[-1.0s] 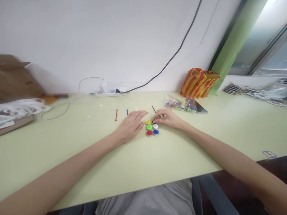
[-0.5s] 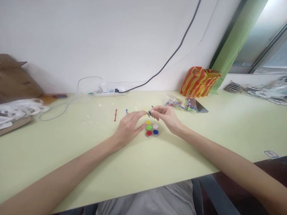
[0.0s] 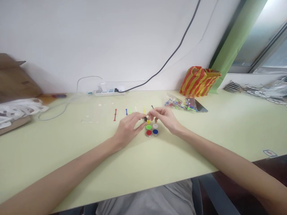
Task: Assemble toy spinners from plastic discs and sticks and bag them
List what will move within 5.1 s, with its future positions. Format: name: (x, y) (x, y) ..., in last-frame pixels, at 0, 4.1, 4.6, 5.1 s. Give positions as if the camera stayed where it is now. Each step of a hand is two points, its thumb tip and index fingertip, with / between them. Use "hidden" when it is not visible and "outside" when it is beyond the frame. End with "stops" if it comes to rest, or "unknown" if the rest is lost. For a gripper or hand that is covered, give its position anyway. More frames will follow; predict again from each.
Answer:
left hand: (146, 123)/(147, 118) (141, 120)/(142, 118) stops

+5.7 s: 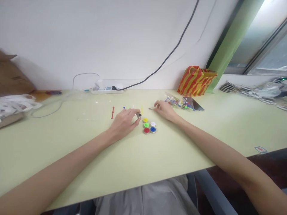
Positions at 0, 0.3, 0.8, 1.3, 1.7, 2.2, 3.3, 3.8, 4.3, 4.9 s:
black plastic disc: (139, 115) (140, 116) (141, 116) (141, 116) (142, 117) (142, 118) (148, 134) (150, 135) (152, 139) (146, 112)
black plastic stick: (155, 109) (158, 109) (150, 113) (144, 114) (144, 114) (143, 117) (147, 130) (151, 130) (151, 135) (144, 109)
left hand: (139, 118)/(140, 114) (140, 119)/(140, 114) (142, 120)/(140, 116) (141, 120)/(142, 116) (142, 121)/(142, 117) (143, 122)/(141, 119) (151, 134)/(150, 137) (149, 133)/(155, 138) (151, 135)/(157, 144) (140, 121)/(139, 122)
right hand: (155, 110)/(155, 109) (159, 110)/(158, 110) (146, 113)/(149, 110) (143, 115)/(145, 116) (144, 114)/(146, 116) (144, 117)/(145, 120) (149, 133)/(152, 134) (152, 135)/(150, 134) (152, 139)/(152, 136) (147, 111)/(150, 115)

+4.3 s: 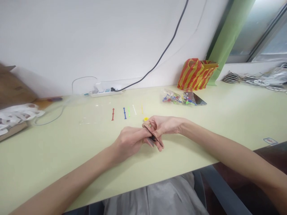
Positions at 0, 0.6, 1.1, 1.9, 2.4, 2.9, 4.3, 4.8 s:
black plastic disc: (153, 138) (145, 111) (158, 107) (158, 108) hidden hidden hidden hidden
black plastic stick: (152, 134) (144, 108) (158, 108) (158, 107) (158, 104) hidden hidden hidden
left hand: (151, 134)/(158, 143) (140, 120)/(139, 122) (136, 120)/(142, 121) (135, 120)/(142, 119) (135, 122)/(145, 119) (133, 122)/(143, 120) (138, 113)/(138, 116) (142, 118)/(141, 113)
right hand: (153, 139)/(153, 135) (146, 110)/(150, 113) (163, 105)/(163, 107) (160, 106)/(163, 112) (161, 104)/(159, 106) (143, 107)/(140, 109) (141, 111)/(140, 115) (141, 112)/(146, 115)

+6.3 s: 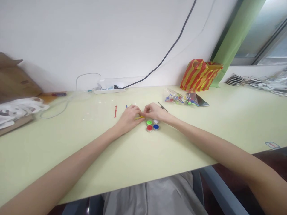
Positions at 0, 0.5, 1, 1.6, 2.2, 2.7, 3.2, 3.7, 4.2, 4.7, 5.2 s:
yellow plastic disc: (142, 116) (147, 113) (152, 110) (162, 110) (170, 110) (172, 115) (169, 116) (170, 112) (168, 110) (167, 108) (166, 107)
yellow plastic stick: (139, 118) (141, 116) (149, 111) (161, 110) (171, 109) (171, 116) (167, 116) (167, 113) (167, 111) (166, 109) (166, 107)
left hand: (145, 118)/(144, 118) (144, 117)/(141, 117) (142, 117)/(144, 112) (137, 116)/(145, 109) (136, 115)/(143, 109) (135, 116)/(142, 109) (135, 116)/(142, 109) (135, 115)/(142, 109) (136, 116)/(143, 111) (110, 106)/(116, 106) (126, 113)/(131, 114)
right hand: (141, 117)/(146, 117) (143, 117)/(143, 118) (146, 111)/(146, 112) (168, 102)/(170, 103) (173, 108)/(168, 110) (176, 118)/(174, 115) (170, 119)/(169, 115) (170, 115)/(172, 114) (166, 107)/(168, 107) (161, 102)/(157, 103) (138, 109)/(138, 109)

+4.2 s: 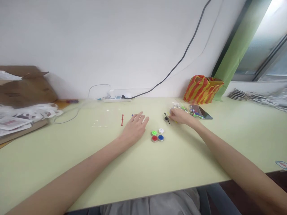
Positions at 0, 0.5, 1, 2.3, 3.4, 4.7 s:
white plastic stick: hidden (142, 119) (144, 120) (157, 117) (165, 129) (166, 131)
left hand: (142, 125)/(148, 120) (119, 114)/(123, 114) (133, 121)/(137, 122) (152, 124)/(153, 131) (149, 131)/(158, 126) (148, 133)/(159, 129)
right hand: (170, 117)/(172, 118) (167, 112)/(162, 113) (144, 118)/(144, 118) (155, 120)/(157, 119) (161, 128)/(161, 129) (162, 130)/(164, 130)

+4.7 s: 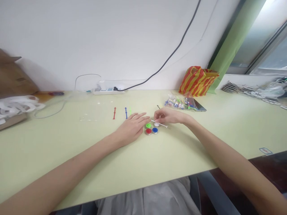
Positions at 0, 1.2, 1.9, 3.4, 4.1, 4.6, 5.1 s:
white plastic stick: (160, 124) (161, 130) (161, 123) (155, 121) (156, 121) (155, 121) (157, 109)
white plastic disc: (157, 124) (157, 124) (157, 124) (157, 124) (157, 123) (158, 122) (159, 112)
right hand: (156, 123)/(157, 123) (164, 131)/(167, 132) (168, 126)/(167, 126) (156, 122)/(158, 119) (154, 124)/(162, 122) (158, 122)/(160, 123) (157, 111)/(159, 112)

